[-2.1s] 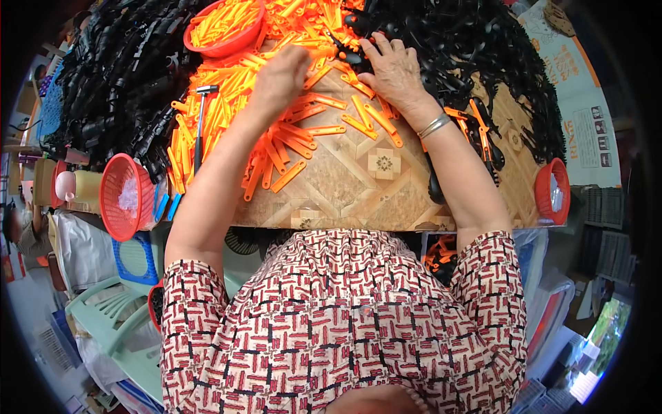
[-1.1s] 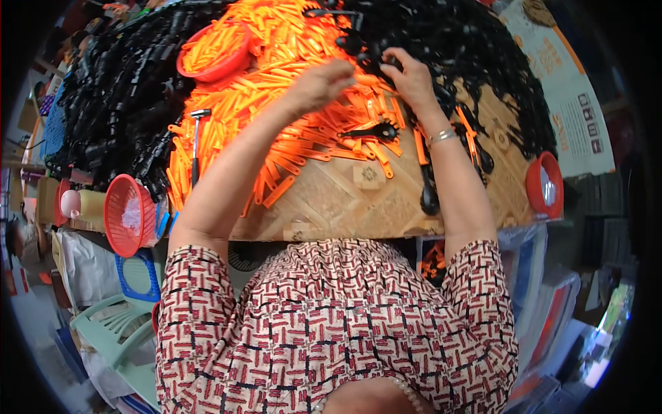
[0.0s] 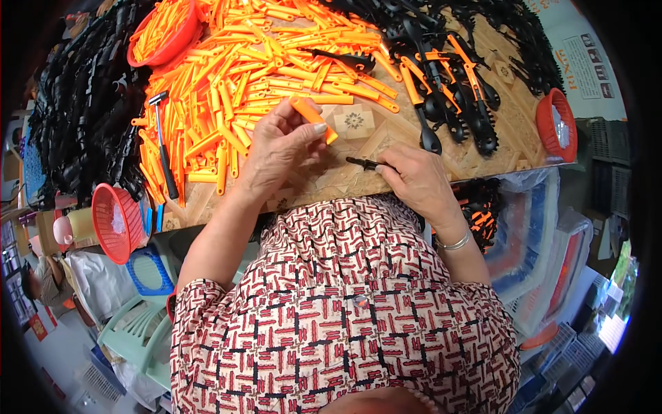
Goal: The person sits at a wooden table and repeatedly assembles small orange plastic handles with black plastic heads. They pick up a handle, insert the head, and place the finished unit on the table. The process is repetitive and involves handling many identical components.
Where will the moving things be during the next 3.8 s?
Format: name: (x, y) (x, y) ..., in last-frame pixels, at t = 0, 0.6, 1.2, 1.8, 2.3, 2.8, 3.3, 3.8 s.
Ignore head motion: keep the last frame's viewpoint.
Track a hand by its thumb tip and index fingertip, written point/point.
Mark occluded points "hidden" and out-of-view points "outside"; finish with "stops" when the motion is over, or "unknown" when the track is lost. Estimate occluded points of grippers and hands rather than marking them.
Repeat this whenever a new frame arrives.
orange plastic handle: (313, 119) (316, 147) (329, 154) (340, 159) (338, 156) hidden hidden hidden
black toothed spoon head: (348, 60) (348, 60) (348, 60) (348, 60) (348, 60) (348, 60) (345, 60) (353, 106)
left hand: (319, 123)/(320, 117) (324, 147)/(310, 138) (320, 160)/(321, 147) (328, 164)/(329, 155) (325, 165)/(326, 137) (232, 122)/(230, 102) (251, 102)/(245, 87) (275, 64)/(282, 54)
right hand: (384, 171)/(386, 160) (363, 156)/(354, 149) (358, 161)/(349, 160) (360, 168)/(359, 171) (366, 167)/(362, 159) (419, 80)/(421, 57) (353, 65)/(356, 61) (354, 108)/(352, 113)

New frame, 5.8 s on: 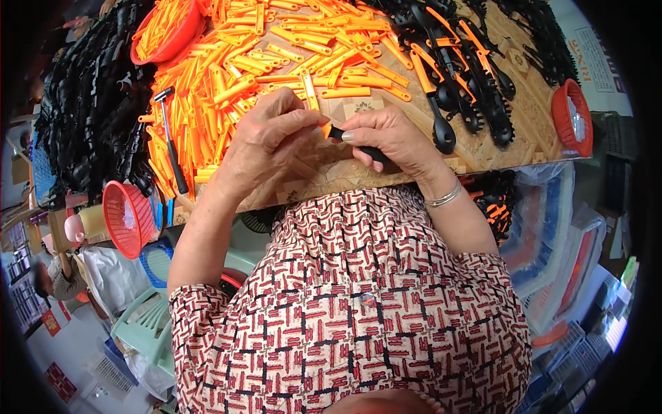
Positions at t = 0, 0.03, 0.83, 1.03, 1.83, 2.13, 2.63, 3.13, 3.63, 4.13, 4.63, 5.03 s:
black toothed spoon head: (358, 144) (358, 144) (408, 101) hidden hidden hidden hidden hidden hidden hidden hidden hidden
orange plastic handle: (322, 128) (322, 129) (368, 82) (460, 58) hidden hidden hidden hidden hidden hidden hidden hidden
black spoon head with hole: hidden hidden hidden hidden outside outside (353, 38) (353, 51) (351, 54) (370, 57) (403, 51) (410, 59)
orange plastic handle: (309, 90) (309, 90) (309, 90) (314, 99) (332, 120) (326, 113) (303, 84) (298, 90) (303, 90) (323, 89) (263, 114) hidden
left hand: (313, 132)/(321, 117) (314, 133)/(323, 118) (290, 96)/(302, 75) (306, 99)/(319, 82) (331, 129)/(329, 118) (326, 120)/(324, 106) (307, 91)/(300, 80) (300, 91)/(293, 81) (304, 94)/(295, 88) (326, 90)/(320, 92) (262, 117)/(259, 103) (313, 92)/(327, 74)
right hand: (346, 133)/(333, 136) (345, 134)/(333, 137) (401, 103)/(390, 88) (460, 69)/(464, 52) (335, 5)/outside outside (356, 38)/(351, 27) (351, 56)/(348, 43) (349, 60)/(347, 49) (369, 63)/(367, 51) (401, 55)/(405, 43) (400, 62)/(414, 38)

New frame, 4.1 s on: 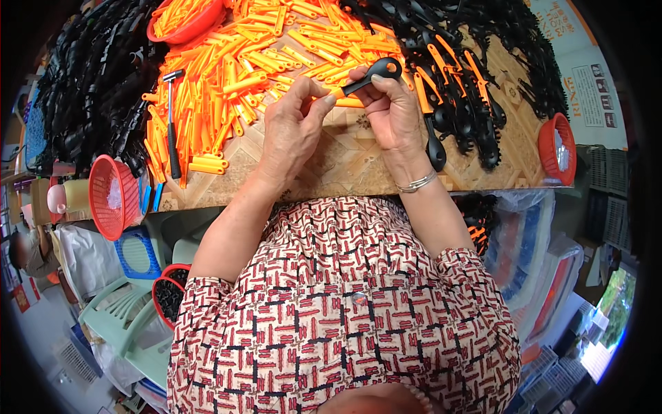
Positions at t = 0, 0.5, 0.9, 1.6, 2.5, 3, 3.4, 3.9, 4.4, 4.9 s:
black spoon head with hole: (376, 73) (408, 72) (413, 80) (408, 76) (406, 78) (405, 80) (404, 83) (375, 133) (493, 107) hidden
orange plastic handle: (330, 96) (269, 111) hidden hidden hidden hidden hidden hidden hidden hidden
orange plastic handle: hidden hidden hidden (347, 91) (360, 89) (359, 91) (356, 98) (332, 129) (492, 72) (495, 81)
left hand: (331, 98)/(325, 100) (265, 115)/(265, 101) (317, 99)/(334, 84) (351, 96)/(353, 81) (362, 89)/(355, 83) (359, 91)/(354, 84) (355, 100)/(350, 93) (322, 129)/(326, 114) (313, 111)/(321, 96) (257, 61)/(263, 50)
right hand: (375, 80)/(375, 67) (406, 76)/(411, 66) (403, 82)/(420, 62) (401, 76)/(410, 66) (396, 79)/(405, 67) (394, 81)/(402, 69) (393, 88)/(400, 69) (387, 149)/(373, 129) (486, 103)/(492, 90) (343, 68)/(350, 64)

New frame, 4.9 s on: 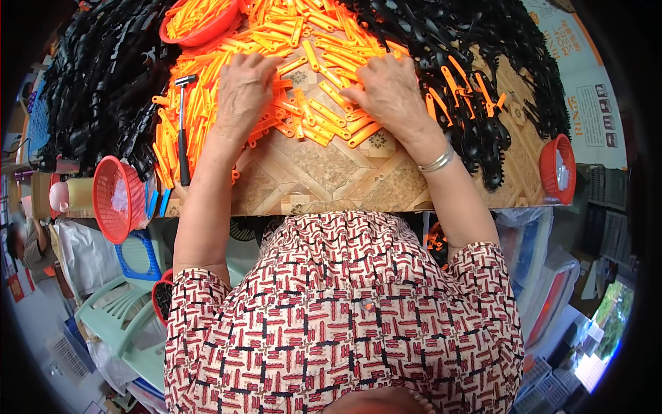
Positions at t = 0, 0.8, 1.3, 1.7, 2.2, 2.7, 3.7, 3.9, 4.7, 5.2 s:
black toothed spoon head: hidden hidden hidden hidden hidden hidden hidden (408, 23) (390, 60) (389, 72)
left hand: (273, 72)/(279, 61) (300, 120)/(292, 88) (286, 34)/(273, 25) (319, 73)/(326, 57) (264, 121)/(276, 110) (309, 89)/(312, 76) (295, 90)/(298, 82) (291, 83)/(293, 77) (333, 96)/(332, 84) (339, 103)/(335, 86)
right hand: (358, 85)/(365, 81) (310, 117)/(307, 99) (325, 138)/(326, 107) (370, 126)/(372, 105) (371, 144)/(372, 134) (373, 142)/(372, 133) (406, 27)/(409, 23) (394, 27)/(399, 23) (380, 56)/(367, 57) (371, 70)/(357, 69)

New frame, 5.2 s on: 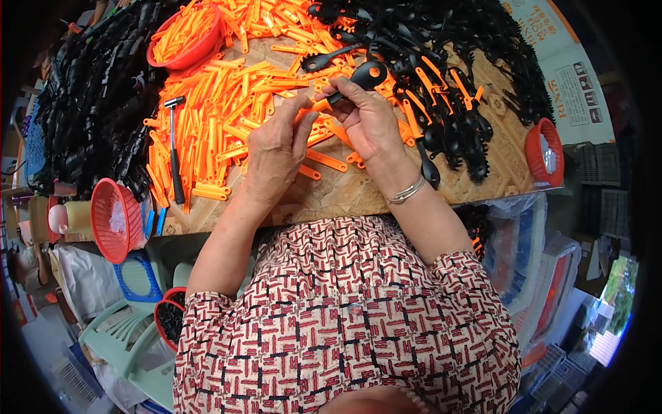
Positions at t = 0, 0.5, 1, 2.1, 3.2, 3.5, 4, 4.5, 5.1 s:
black toothed spoon head: (361, 80) (371, 99) (459, 98) hidden hidden hidden hidden hidden hidden
orange plastic handle: (316, 108) (318, 115) (424, 65) hidden hidden hidden hidden hidden hidden
black plastic spoon head: (324, 60) (324, 60) (323, 58) (385, 128) (381, 131) (379, 131) (372, 136) (359, 135) (349, 155)
orange plastic handle: hidden hidden hidden hidden hidden hidden (281, 86) (314, 87) (314, 143)
left hand: (315, 115)/(308, 99) (317, 117)/(311, 120) (314, 67)/(310, 57) (278, 77)/(282, 70) (310, 135)/(313, 117) (262, 87)/(266, 75) (274, 90)/(278, 80) (322, 98)/(320, 64) (311, 151)/(313, 138)
right hand: (343, 80)/(330, 80) (344, 98)/(340, 94) (455, 92)/(448, 80) (383, 113)/(373, 115) (380, 118)/(371, 118) (376, 117)/(368, 119) (367, 122)/(356, 125) (350, 129)/(342, 125) (340, 152)/(335, 167)

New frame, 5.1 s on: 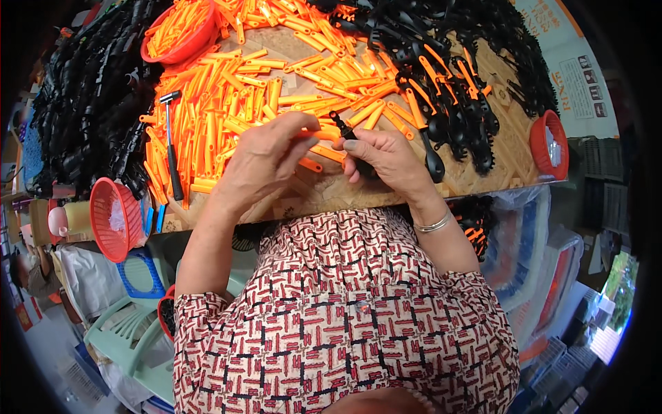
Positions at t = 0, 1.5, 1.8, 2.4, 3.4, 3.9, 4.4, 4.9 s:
black plastic spoon head: (354, 147) (371, 174) (452, 108) hidden hidden hidden hidden hidden
orange plastic handle: (317, 135) (347, 170) (421, 82) hidden hidden hidden hidden hidden
black plastic utensil head: hidden hidden hidden (386, 40) (405, 106) (395, 109) (383, 135) (378, 157)
orange plastic handle: hidden hidden hidden hidden hidden hidden (342, 116) (338, 133)
left hand: (313, 143)/(315, 129) (340, 173)/(340, 160) (345, 114)/(351, 103) (349, 125)/(366, 118) (348, 122)/(359, 113) (345, 118)/(349, 107) (327, 120)/(338, 104) (329, 135)/(333, 124)
right hand: (343, 143)/(338, 159) (364, 182)/(369, 175) (447, 116)/(449, 103) (390, 34)/(400, 32) (402, 93)/(387, 99) (394, 108)/(380, 111) (377, 127)/(365, 138) (364, 147)/(356, 160)

